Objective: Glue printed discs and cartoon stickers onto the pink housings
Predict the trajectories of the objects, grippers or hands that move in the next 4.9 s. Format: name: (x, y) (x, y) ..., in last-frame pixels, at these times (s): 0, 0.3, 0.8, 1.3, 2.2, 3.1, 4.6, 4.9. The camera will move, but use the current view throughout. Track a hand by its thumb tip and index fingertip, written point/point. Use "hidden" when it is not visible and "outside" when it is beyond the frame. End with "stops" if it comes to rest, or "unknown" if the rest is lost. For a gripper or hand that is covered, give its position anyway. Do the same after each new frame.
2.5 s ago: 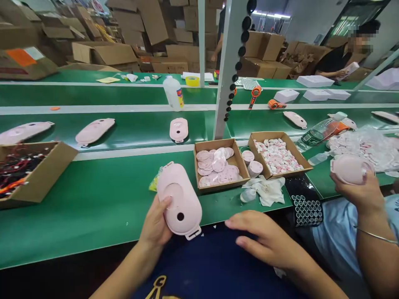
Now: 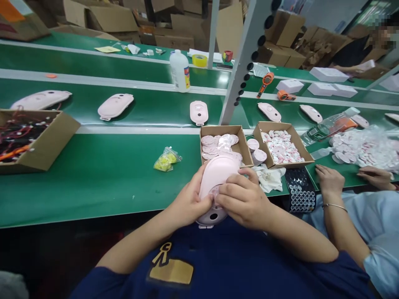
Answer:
pink oval plastic housing: (217, 188) (218, 188) (203, 184) (210, 186) (219, 190) (221, 189) hidden hidden
pink printed disc: (216, 195) (218, 195) (204, 186) (212, 192) (218, 205) (219, 201) hidden hidden
small translucent glue bottle: (249, 181) (249, 181) (249, 181) (254, 194) (258, 218) (260, 215) (252, 182) (252, 182)
left hand: (214, 196)/(212, 162) (216, 196)/(212, 160) (202, 183)/(196, 159) (206, 190)/(200, 162) (211, 204)/(209, 165) (212, 197)/(209, 165) unknown
right hand: (223, 199)/(216, 200) (222, 197)/(217, 195) (266, 203)/(257, 202) (251, 203)/(253, 186) (257, 223)/(252, 203) (261, 221)/(254, 198) (273, 146)/(275, 141) (276, 144)/(279, 140)

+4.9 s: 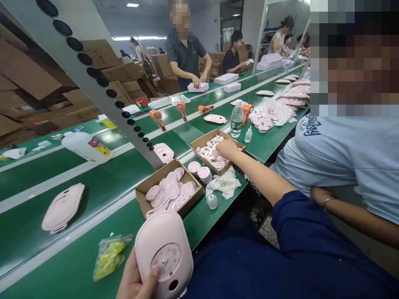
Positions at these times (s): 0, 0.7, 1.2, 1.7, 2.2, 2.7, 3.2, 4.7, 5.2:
pink oval plastic housing: hidden (178, 251) (172, 257) (173, 255) (177, 243) (174, 244) (170, 242) (169, 251) (169, 247)
pink printed disc: hidden (174, 255) (168, 260) (169, 257) (173, 242) (173, 245) (168, 245) (164, 262) (169, 265)
white and pink cartoon sticker: hidden hidden hidden (221, 138) (167, 249) (170, 249) (167, 248) (162, 262) (168, 264)
right hand: (214, 153)/(215, 148) (222, 151)/(220, 150) (221, 157)/(221, 154) (221, 140)/(220, 139) (178, 256)/(166, 258) (180, 265)/(167, 259) (177, 269)/(165, 259) (177, 262)/(161, 236) (175, 263)/(170, 220)

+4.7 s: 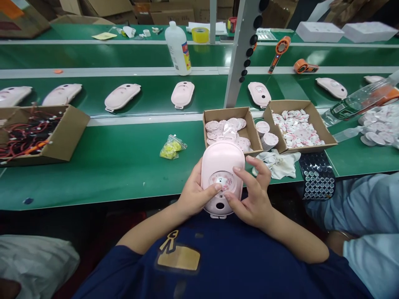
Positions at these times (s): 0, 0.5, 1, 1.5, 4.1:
pink oval plastic housing: (223, 178) (219, 175) (222, 177) (221, 178) (174, 104)
left hand: (221, 185)/(213, 154) (220, 190)/(206, 157) (224, 192)/(211, 158) (223, 183)/(217, 160) (204, 137)/(201, 122)
right hand: (229, 191)/(241, 165) (227, 190)/(235, 156) (231, 188)/(236, 157) (233, 186)/(235, 157) (252, 175)/(260, 162)

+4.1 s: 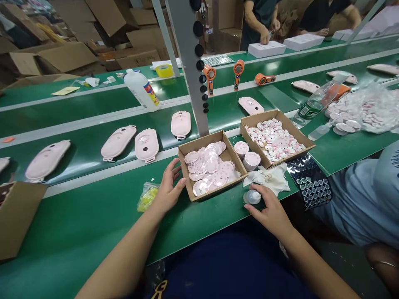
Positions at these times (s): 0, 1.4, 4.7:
small translucent glue bottle: (252, 197) (251, 188) (251, 188)
left hand: (184, 177)/(177, 159) (220, 170)/(227, 153) (320, 298)/outside
right hand: (247, 203)/(250, 186) (311, 190)/(297, 176) (260, 80)/(246, 92)

